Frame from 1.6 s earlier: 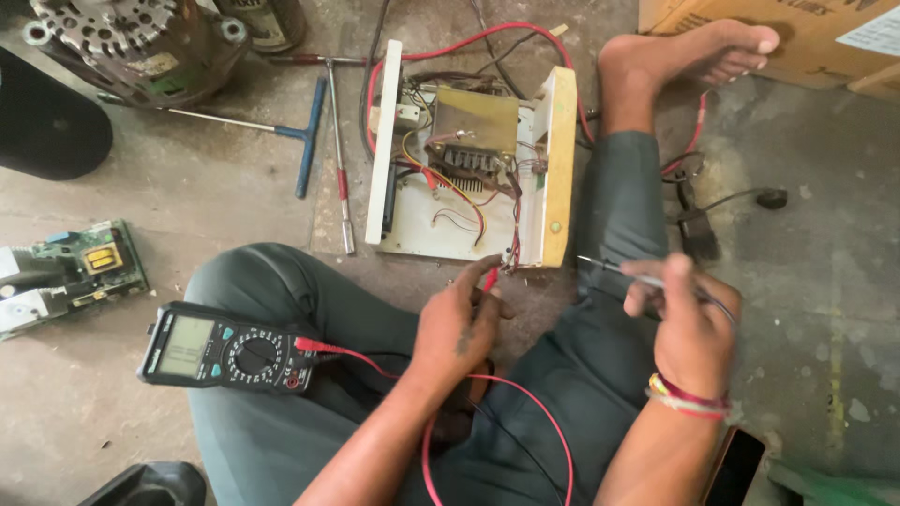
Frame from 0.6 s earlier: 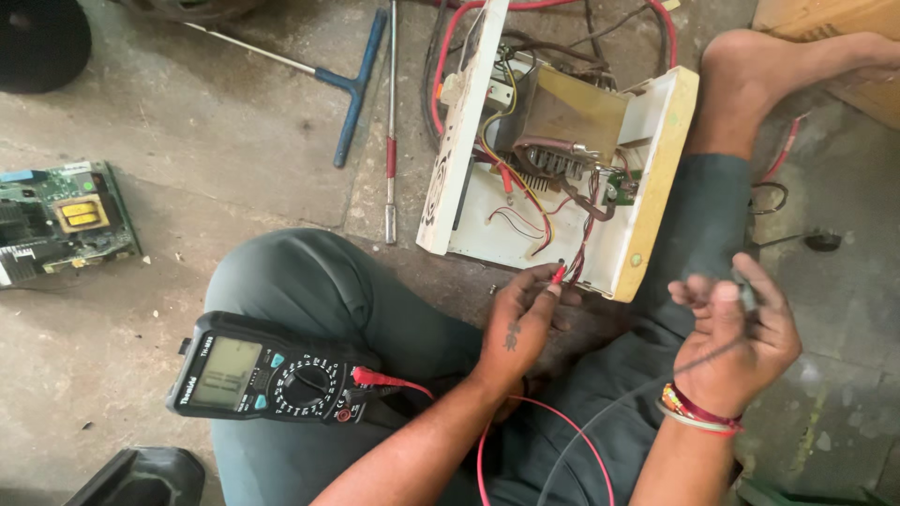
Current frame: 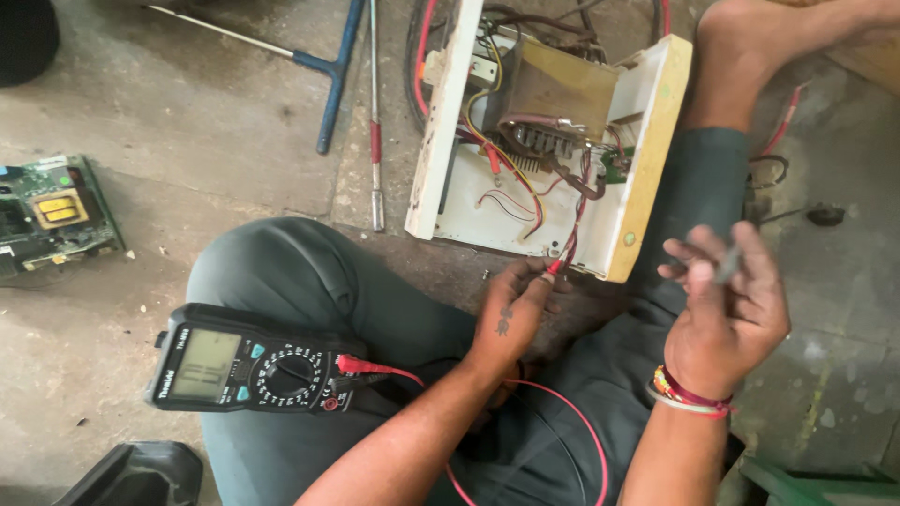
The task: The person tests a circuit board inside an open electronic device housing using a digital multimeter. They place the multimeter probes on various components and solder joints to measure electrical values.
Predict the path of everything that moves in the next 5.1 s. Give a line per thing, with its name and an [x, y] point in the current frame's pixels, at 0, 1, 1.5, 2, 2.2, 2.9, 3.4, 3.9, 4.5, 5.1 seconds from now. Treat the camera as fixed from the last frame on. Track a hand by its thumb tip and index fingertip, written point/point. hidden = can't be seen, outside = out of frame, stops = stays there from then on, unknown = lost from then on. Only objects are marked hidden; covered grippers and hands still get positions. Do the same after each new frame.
red multimeter probe: [550, 271] [551, 269] [598, 227] [631, 171] [638, 161] [622, 151] [593, 165] [588, 171] stops
black and grey multimeter probe: [726, 266] [715, 231] [762, 203] [731, 140] [716, 141] [716, 220] [681, 220] [658, 211] [649, 205] [641, 203]
left hand: [546, 277]/[558, 264] [549, 280]/[554, 251] [593, 244]/[589, 215] [653, 183]/[661, 137] [650, 170]/[649, 134] [627, 156]/[627, 141] [592, 174]/[589, 154] [591, 177]/[591, 158] [582, 179]/[584, 160] [583, 181]/[588, 160]
right hand: [708, 270]/[735, 238] [736, 252]/[730, 229] [760, 203]/[764, 195] [729, 138]/[732, 124] [712, 137]/[702, 137] [706, 214]/[710, 201] [676, 219]/[675, 206] [653, 209]/[659, 194] [639, 204]/[648, 190] [631, 204]/[639, 189]

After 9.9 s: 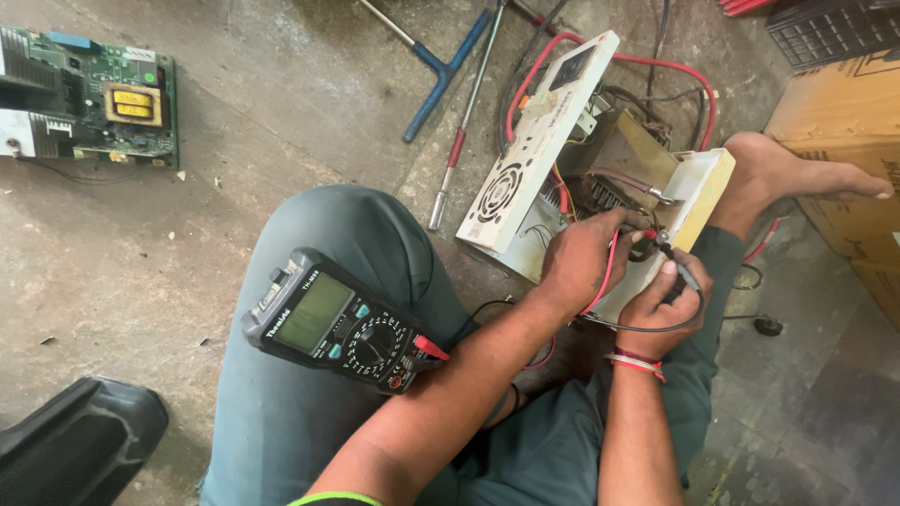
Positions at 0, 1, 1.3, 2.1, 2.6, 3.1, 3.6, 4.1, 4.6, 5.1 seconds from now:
black digital multimeter: [336, 323] [336, 323] [336, 323] [336, 323] [336, 323] [336, 323] [336, 323] [464, 264] [486, 248] [465, 237]
red multimeter probe: [637, 231] [639, 227] [633, 227] [722, 411] [717, 404] [725, 406] hidden hidden hidden hidden
black and grey multimeter probe: [681, 267] [685, 264] [698, 267] [706, 363] [710, 382] [702, 371] [630, 395] [564, 327] [506, 267] [503, 257]
left hand: [633, 234]/[639, 223] [638, 230]/[639, 216] [633, 230]/[643, 215] [695, 436]/[708, 418] [681, 416]/[694, 401] [685, 418]/[706, 406] [606, 360]/[615, 342] [587, 336]/[597, 324] [587, 337]/[598, 320] [592, 341]/[602, 317]
right hand: [672, 263]/[679, 255] [678, 262]/[687, 252] [692, 263]/[701, 253] [706, 380]/[720, 346] [722, 390]/[734, 352] [716, 375]/[722, 344] [598, 405]/[629, 337] [439, 345]/[517, 289] [480, 273]/[513, 248] [475, 266]/[477, 279]

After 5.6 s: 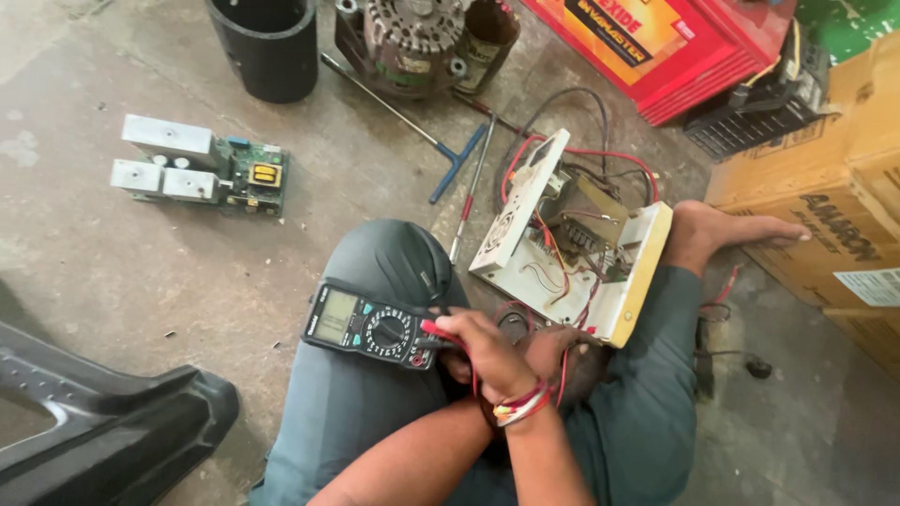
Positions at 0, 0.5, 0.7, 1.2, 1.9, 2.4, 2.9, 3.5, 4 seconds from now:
red multimeter probe: [579, 335] [571, 296] [587, 293] [595, 297] [585, 269] [601, 254] stops
black and grey multimeter probe: [560, 289] [627, 314] [619, 316] [635, 319] [740, 290] [659, 272] [646, 270] [638, 270] [636, 270]
left hand: [582, 338]/[587, 316] [565, 308]/[569, 294] [576, 304]/[584, 290] [584, 305]/[591, 294] [585, 275]/[583, 261] [602, 254]/[602, 246] [602, 258]/[606, 253] stops
right hand: [452, 318]/[438, 329] [628, 320]/[627, 304] [620, 327]/[617, 314] [637, 330]/[636, 316] [731, 291]/[730, 275] [659, 272]/[656, 266] [644, 269]/[642, 265] [636, 268]/[636, 262] [633, 269]/[635, 263]

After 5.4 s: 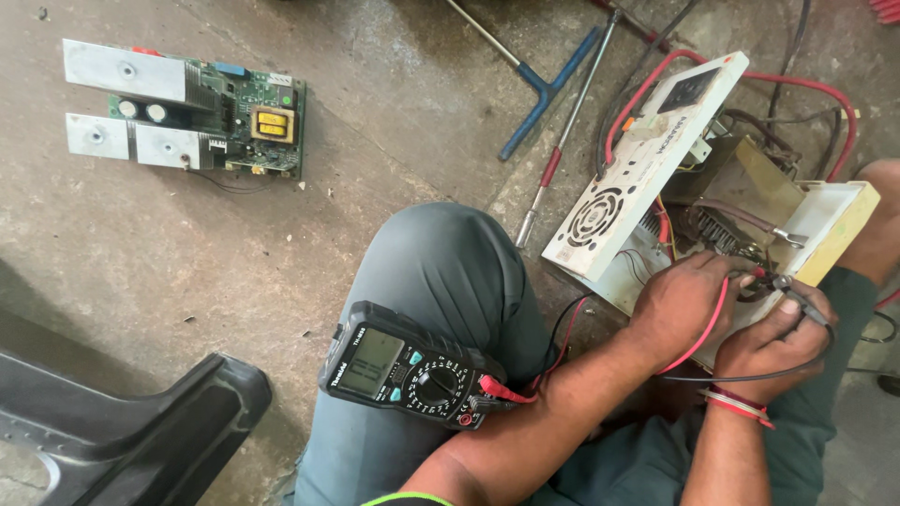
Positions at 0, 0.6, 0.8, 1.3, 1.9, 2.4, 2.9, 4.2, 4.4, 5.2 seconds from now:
red multimeter probe: [745, 273] [739, 263] [737, 267] [745, 266] [742, 274] [758, 310] [845, 324] [778, 319] [771, 311] [815, 296]
black and grey multimeter probe: [802, 302] [804, 295] [801, 300] [815, 303] [844, 318] [882, 358] [838, 333] [825, 350] [829, 349] [829, 330]
left hand: [740, 285]/[752, 272] [733, 275]/[739, 261] [730, 274]/[740, 263] [735, 273]/[747, 260] [737, 285]/[751, 263] [729, 373]/[783, 340] [794, 363]/[855, 346] [745, 325]/[769, 313] [732, 312]/[760, 304] [786, 321]/[807, 301]
right hand: [793, 309]/[783, 298] [799, 296]/[797, 281] [796, 296]/[794, 283] [812, 304]/[804, 284] [848, 326]/[842, 303] [879, 365]/[879, 344] [838, 338]/[841, 311] [831, 352]/[820, 330] [832, 352]/[825, 330] [828, 349]/[835, 309]

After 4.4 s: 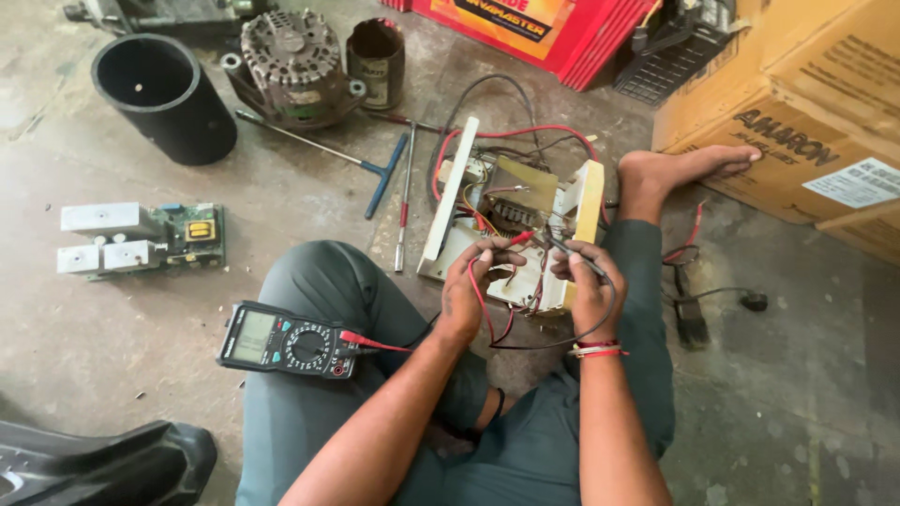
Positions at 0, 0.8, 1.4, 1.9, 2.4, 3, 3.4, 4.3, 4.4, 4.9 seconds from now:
red multimeter probe: [510, 243] [501, 218] [504, 221] [529, 264] [532, 275] [522, 268] [525, 264] [542, 265] stops
black and grey multimeter probe: [577, 257] [567, 246] [595, 258] [618, 257] [623, 259] [620, 257] [618, 257] [608, 244] [602, 245] [585, 242]
left hand: [487, 252]/[508, 243] [492, 236]/[508, 225] [497, 236]/[513, 227] [532, 268]/[547, 259] [533, 278]/[543, 270] [520, 265]/[527, 260] [524, 262]/[532, 255] [540, 285]/[544, 255] [538, 283]/[542, 256] [546, 284]/[546, 254]
right hand: [576, 257]/[569, 248] [569, 255]/[566, 234] [585, 253]/[587, 233] [610, 257]/[613, 244] [611, 251]/[615, 241] [621, 245]/[623, 241] [603, 245]/[609, 239] [604, 242]/[608, 237] [597, 245]/[599, 237] [582, 245]/[581, 235]

